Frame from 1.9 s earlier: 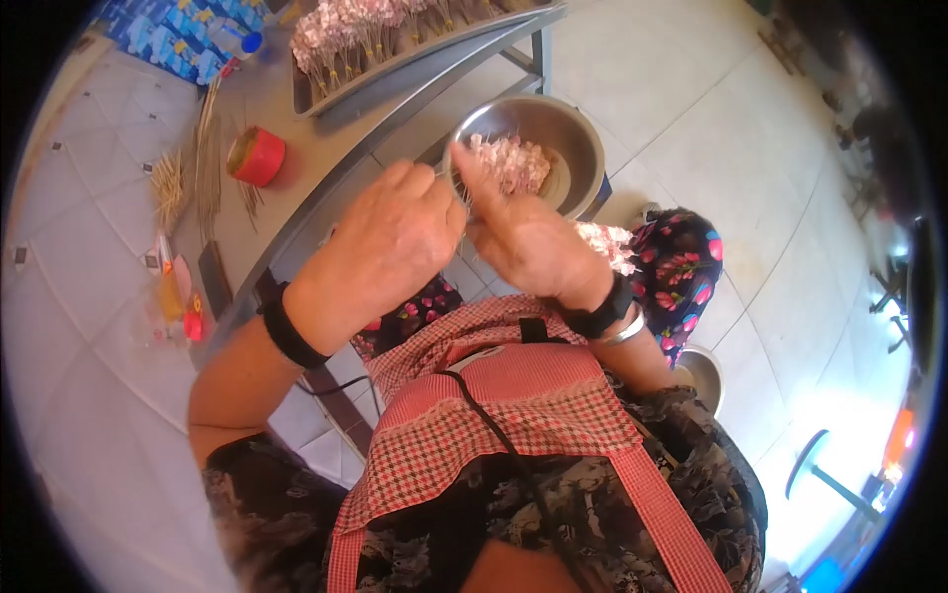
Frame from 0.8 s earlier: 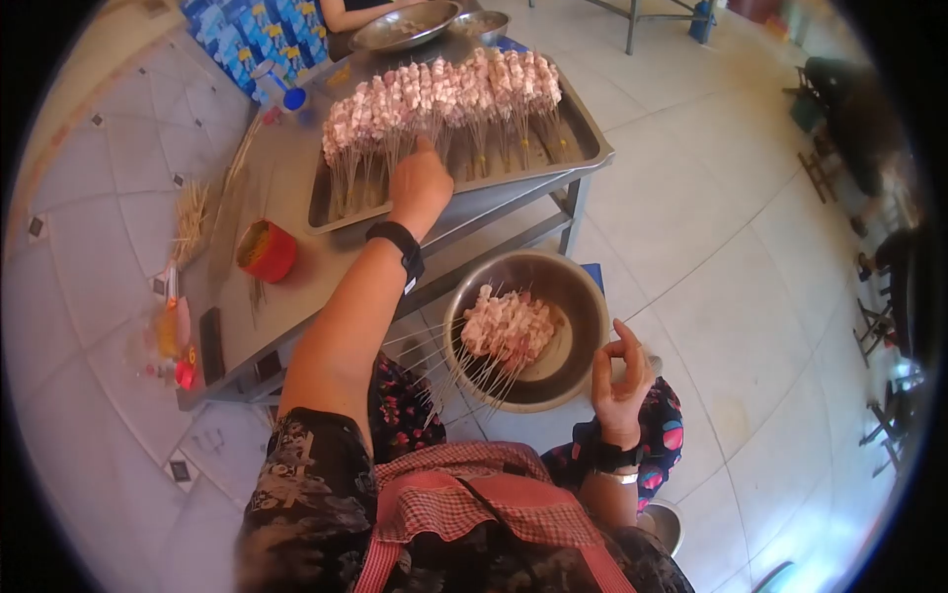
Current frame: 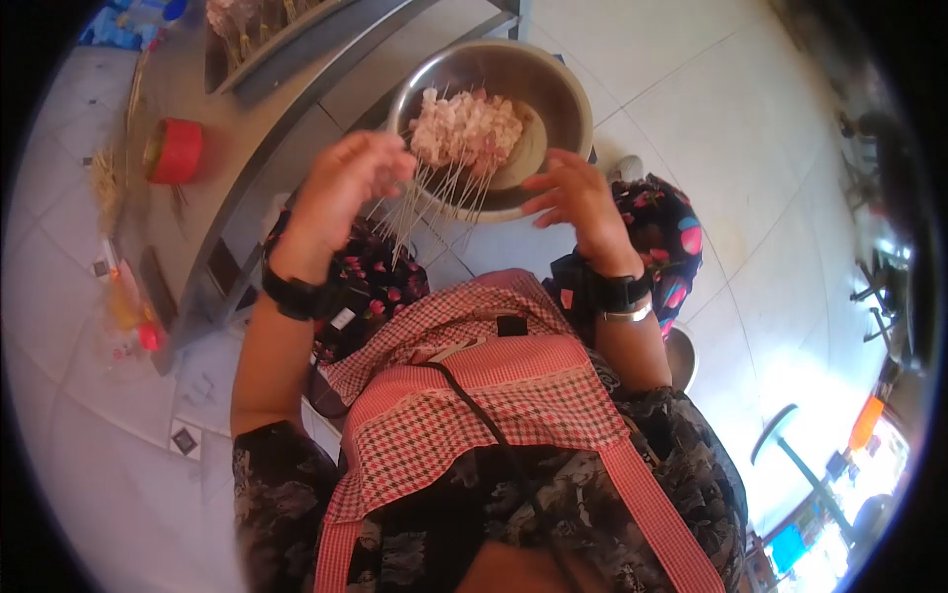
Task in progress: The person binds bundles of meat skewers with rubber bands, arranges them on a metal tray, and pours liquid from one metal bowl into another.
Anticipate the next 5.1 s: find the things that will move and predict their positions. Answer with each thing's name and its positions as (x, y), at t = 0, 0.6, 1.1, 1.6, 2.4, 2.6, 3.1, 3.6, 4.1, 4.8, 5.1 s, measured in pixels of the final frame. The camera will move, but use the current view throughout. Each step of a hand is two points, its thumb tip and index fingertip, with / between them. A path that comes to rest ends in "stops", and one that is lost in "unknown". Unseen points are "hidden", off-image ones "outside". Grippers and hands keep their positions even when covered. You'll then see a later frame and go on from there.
bundle of raw meat skewers: hidden (484, 145) (491, 152) (492, 155) (493, 159) (494, 159) (504, 153) (493, 153) (494, 153) (508, 131) (489, 128)
left hand: (383, 143)/(400, 142) (463, 214)/(458, 176) (468, 223)/(471, 217) (470, 229)/(469, 224) (461, 241)/(474, 228) (464, 241)/(481, 228) (451, 240)/(449, 216) (459, 230)/(463, 227) (459, 223)/(462, 229) (442, 230)/(444, 218) (444, 214)/(429, 145)
right hand: (554, 167)/(550, 154) (505, 180)/(482, 186) (498, 211)/(492, 209) (508, 211)/(504, 205) (510, 208)/(506, 208) (492, 209)/(496, 200) (498, 208)/(492, 204) (492, 207)/(487, 204) (499, 199)/(488, 200) (529, 165)/(530, 177) (496, 148)/(483, 157)

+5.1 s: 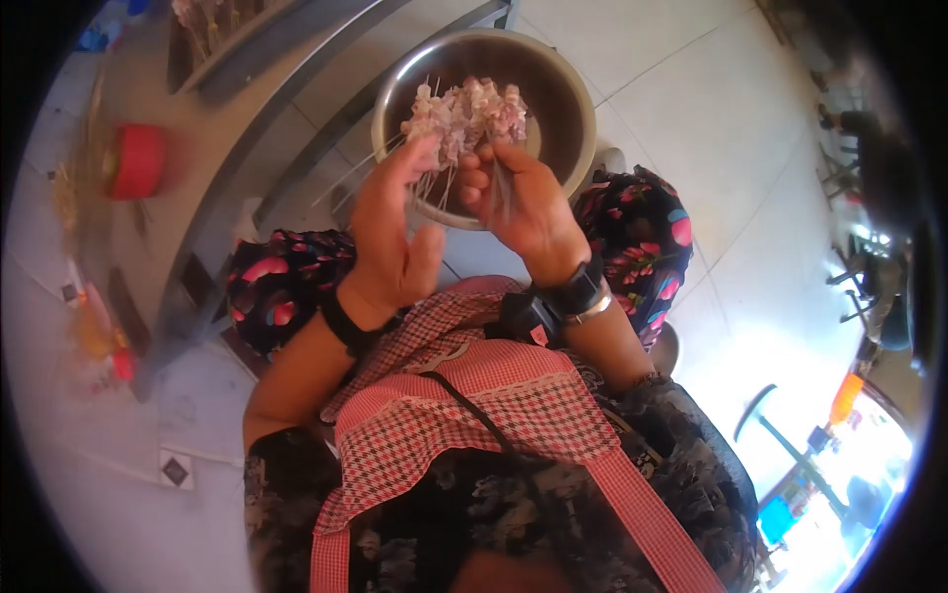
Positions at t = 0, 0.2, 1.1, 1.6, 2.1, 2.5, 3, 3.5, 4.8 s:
bundle of raw meat skewers: (493, 122) (491, 127) (476, 128) (475, 116) (480, 190) (480, 236) (465, 301) (475, 306) (590, 364)
left hand: (455, 226)/(433, 145) (472, 240)/(440, 124) (373, 162)/(387, 165) (424, 220)/(423, 253) (354, 335)/(351, 366) (324, 331)/(320, 353) (337, 345)/(344, 355) (142, 154)/(143, 153) (76, 183)/(69, 172)
right hand: (500, 143)/(488, 153) (467, 146)/(444, 150) (430, 168)/(411, 171) (428, 194)/(408, 227) (383, 327)/(363, 300) (371, 330)/(377, 316) (364, 336)/(372, 332) (351, 286)/(373, 265) (463, 284)/(471, 241)

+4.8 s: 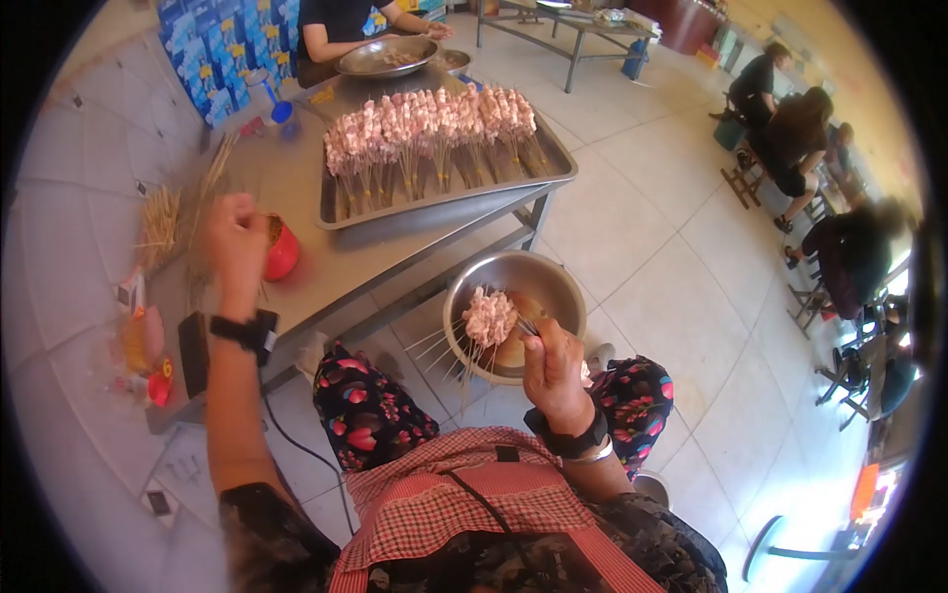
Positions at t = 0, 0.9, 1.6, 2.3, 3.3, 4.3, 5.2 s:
bundle of raw meat skewers: (575, 371) (603, 403) (563, 369) (597, 400) (614, 395) (605, 404) (599, 380)
yellow rubber band: (255, 222) (530, 382) (530, 363) (531, 359) (568, 365) (525, 360) hidden
left hand: (254, 214)/(252, 201) (532, 399)/(534, 394) (524, 400)/(509, 316) (542, 371)/(499, 274) (541, 365)/(549, 306) (407, 351)/(502, 349) (489, 420)/(482, 416)
right hand: (526, 333)/(526, 325) (537, 391)/(548, 387) (538, 374)/(542, 363) (533, 367)/(539, 365) (536, 369)/(531, 349) (549, 373)/(539, 357) (513, 411)/(503, 344)

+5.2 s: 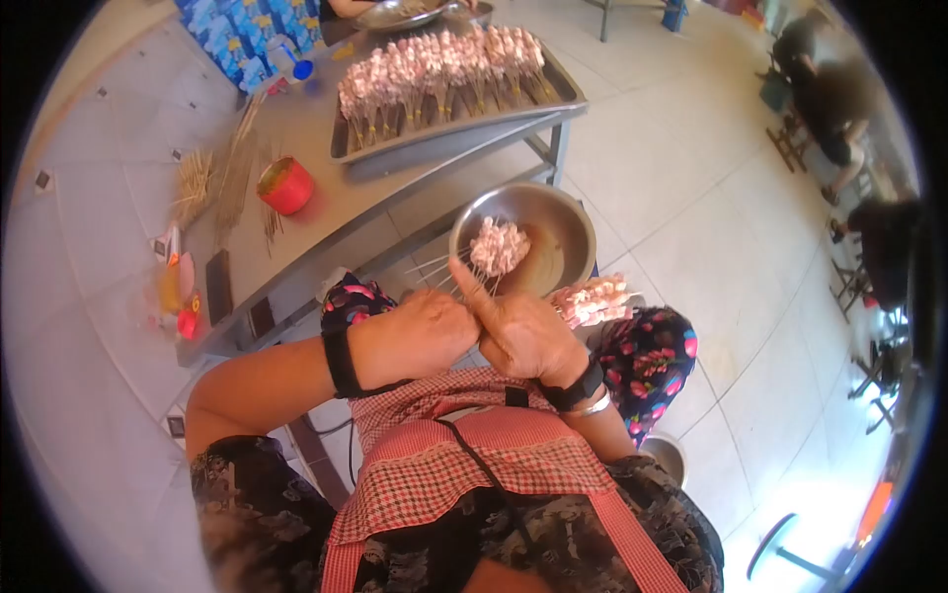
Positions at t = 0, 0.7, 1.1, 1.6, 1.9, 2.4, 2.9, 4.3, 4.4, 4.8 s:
bundle of raw meat skewers: (585, 304) (475, 15) (491, 51) hidden hidden hidden hidden hidden hidden hidden
bundle of raw meat skewers: (501, 249) (501, 249) (501, 249) (501, 249) (512, 256) (535, 261) (532, 258) (544, 266) stops
left hand: (464, 338)/(458, 334) (464, 77)/(465, 100) (492, 98)/(476, 77) (465, 193)/(450, 203) (468, 272)/(457, 285) (510, 303)/(500, 299) (525, 288)/(527, 295) (534, 318)/(537, 307) (536, 318)/(539, 306) (535, 304)/(533, 298)
right hand: (486, 329)/(469, 252) (641, 235)/(639, 220) (635, 235)/(632, 220) (578, 262)/(572, 261) (513, 277)/(511, 271) (539, 280)/(533, 281) (533, 278)/(530, 288) (544, 295)/(546, 293) (549, 294)/(551, 288) (559, 294)/(554, 293)

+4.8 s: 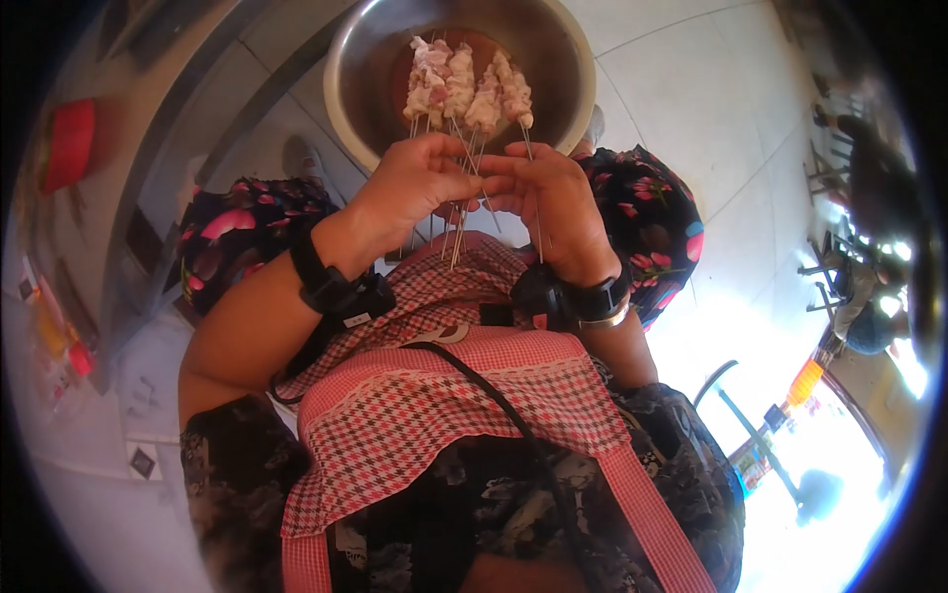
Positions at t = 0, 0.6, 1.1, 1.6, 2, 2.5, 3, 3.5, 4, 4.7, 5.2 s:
bundle of raw meat skewers: (489, 104) (496, 98) (506, 107) (487, 104) (498, 96) (495, 88) (497, 83) (500, 82) (499, 84) (502, 80) (509, 70)
left hand: (479, 178)/(474, 157) (470, 179)/(468, 161) (478, 177)/(473, 164) (483, 204)/(486, 181) (450, 183)/(445, 152) (482, 194)/(458, 128) (474, 183)/(457, 117) (465, 189)/(452, 129) (464, 189)/(454, 132) (480, 188)/(488, 99) (407, 132)/(397, 87)
right hand: (519, 159)/(508, 149) (510, 170)/(514, 153) (483, 203)/(495, 184) (487, 192)/(473, 181) (508, 176)/(499, 178) (498, 175)/(508, 168) (489, 166)/(493, 157) (489, 173)/(500, 157) (494, 174)/(503, 159) (494, 158)/(499, 149) (538, 127)/(510, 130)

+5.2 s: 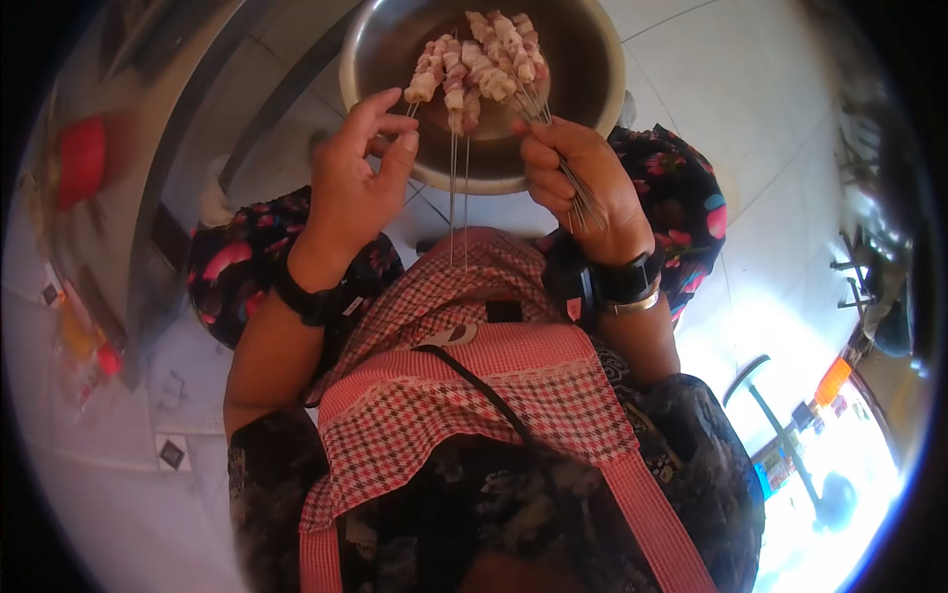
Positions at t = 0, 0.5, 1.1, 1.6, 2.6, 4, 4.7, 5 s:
bundle of raw meat skewers: (511, 68) (507, 64) (496, 52) (486, 82) (472, 64) (481, 101) (519, 272) (545, 263)
small bunch of raw meat skewers: (444, 86) (443, 84) (402, 90) hidden hidden (380, 119) stops
left hand: (412, 137)/(399, 93) (409, 165)/(417, 181) (367, 158)/(369, 175) (428, 181)/(421, 117) (337, 114)/(367, 52) (323, 236)/(341, 281) (58, 188)/(83, 191) (97, 131)/(101, 127)
right hand: (544, 125)/(516, 130) (522, 123)/(508, 127) (509, 112)/(497, 118) (431, 116)/(421, 124) (413, 96)/(403, 105) (367, 246)/(337, 224) (392, 249)/(375, 246) (473, 225)/(448, 176)

